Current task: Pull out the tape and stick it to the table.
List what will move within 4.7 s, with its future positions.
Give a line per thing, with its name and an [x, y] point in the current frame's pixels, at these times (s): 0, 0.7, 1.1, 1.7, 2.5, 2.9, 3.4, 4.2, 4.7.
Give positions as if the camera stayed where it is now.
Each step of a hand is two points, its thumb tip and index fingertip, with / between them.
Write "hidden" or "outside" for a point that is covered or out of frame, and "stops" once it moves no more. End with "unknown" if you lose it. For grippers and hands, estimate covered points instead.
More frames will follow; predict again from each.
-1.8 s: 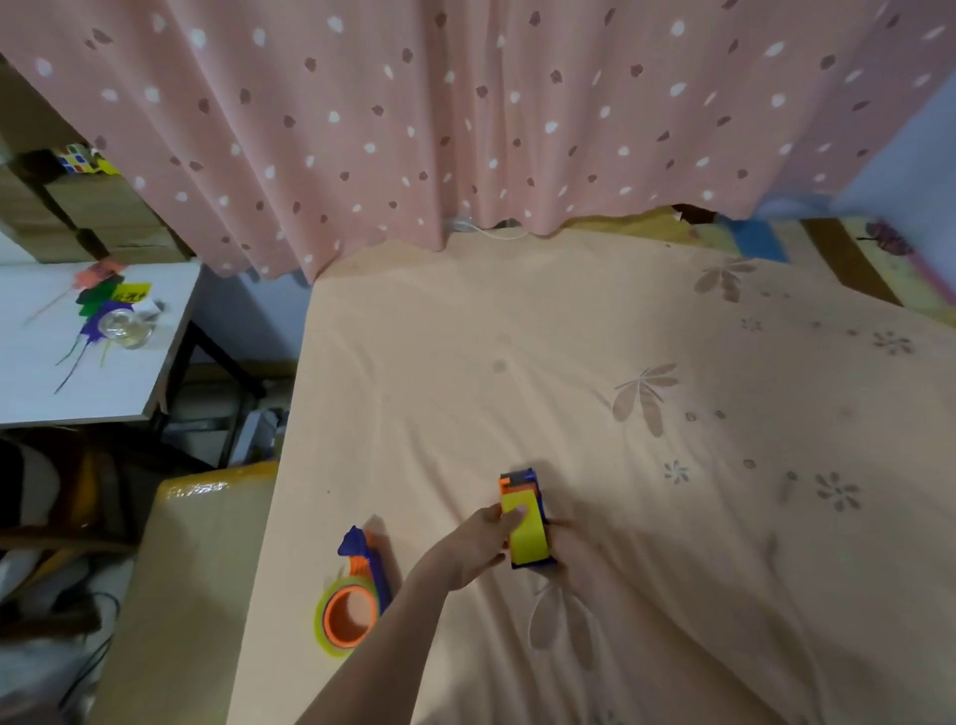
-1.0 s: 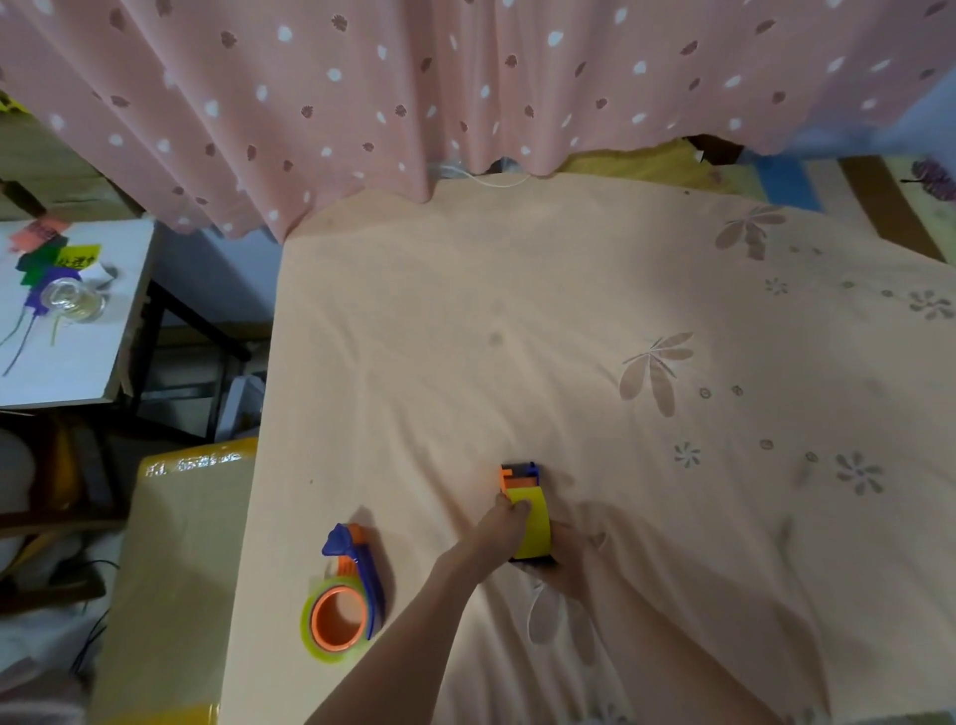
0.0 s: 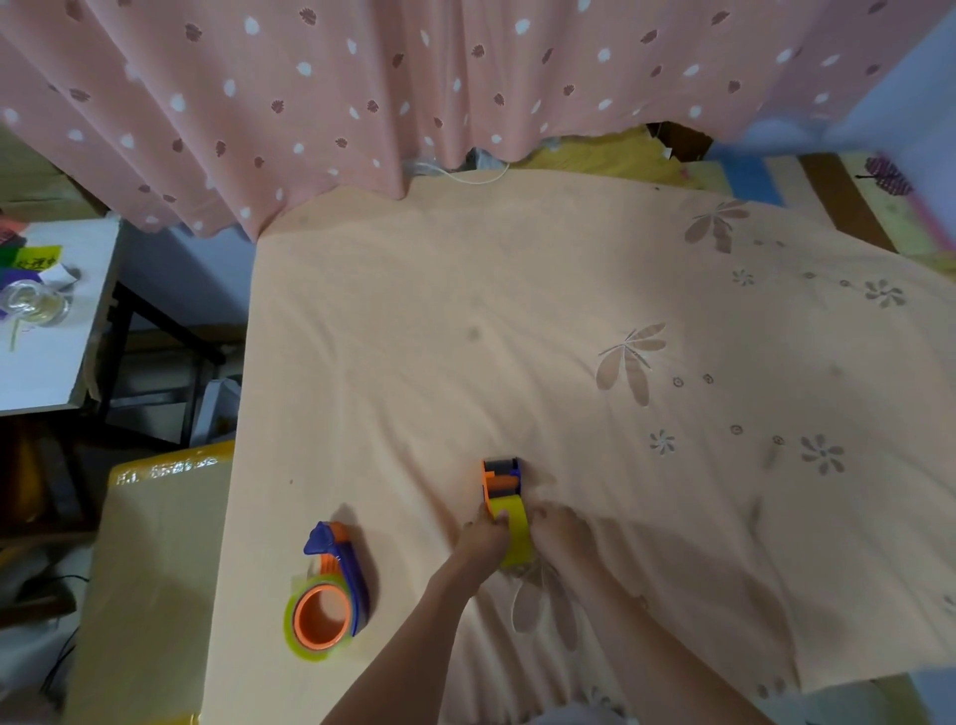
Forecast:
orange and blue tape dispenser with yellow tape: [327, 595] [327, 595] [327, 595] [328, 594] [368, 515] [419, 490] [423, 489] [438, 493] [448, 495]
left hand: [500, 507]/[497, 501] [499, 519]/[509, 524] [469, 513]/[465, 510] [314, 611]/[287, 599] [350, 547]/[322, 537] [397, 493]/[391, 480] [440, 522]/[420, 471] [450, 493]/[433, 465] [457, 490]/[436, 462]
right hand: [540, 501]/[536, 517] [522, 502]/[528, 520] [524, 489]/[538, 493] [374, 582]/[375, 595] [383, 542]/[400, 527] [434, 517]/[435, 511] [457, 452]/[449, 441] [449, 460]/[451, 476] [461, 444]/[458, 455]

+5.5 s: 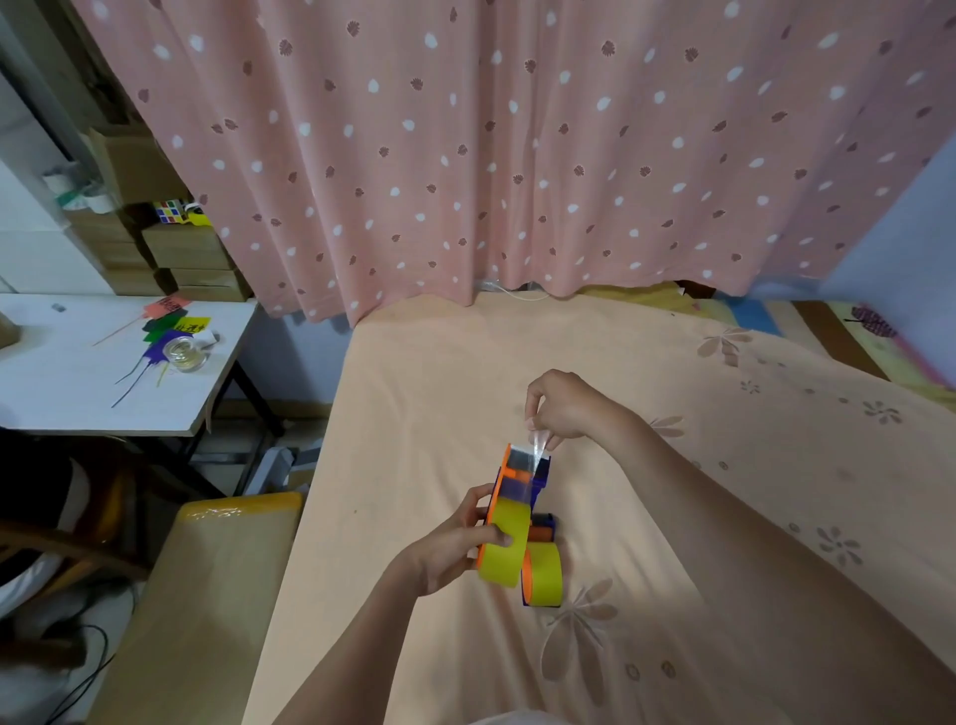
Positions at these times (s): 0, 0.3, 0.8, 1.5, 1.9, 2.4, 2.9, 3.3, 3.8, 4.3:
orange and blue tape dispenser with yellow tape: [511, 517] [511, 519] [502, 525] [479, 512] [466, 480] [482, 477] [452, 537] [434, 575] [428, 548] [435, 556]
left hand: [512, 545]/[510, 492] [507, 546]/[515, 497] [492, 549]/[510, 514] [446, 499]/[499, 512] [433, 462]/[500, 481] [458, 454]/[501, 465] [441, 513]/[467, 526] [424, 546]/[441, 562] [425, 526]/[437, 528] [430, 538]/[428, 531]
right hand: [533, 422]/[534, 423] [521, 420]/[525, 421] [549, 425]/[549, 423] [540, 421]/[530, 427] [531, 429]/[528, 430] [513, 462]/[502, 457] [453, 537]/[444, 531] [426, 641]/[442, 627] unknown

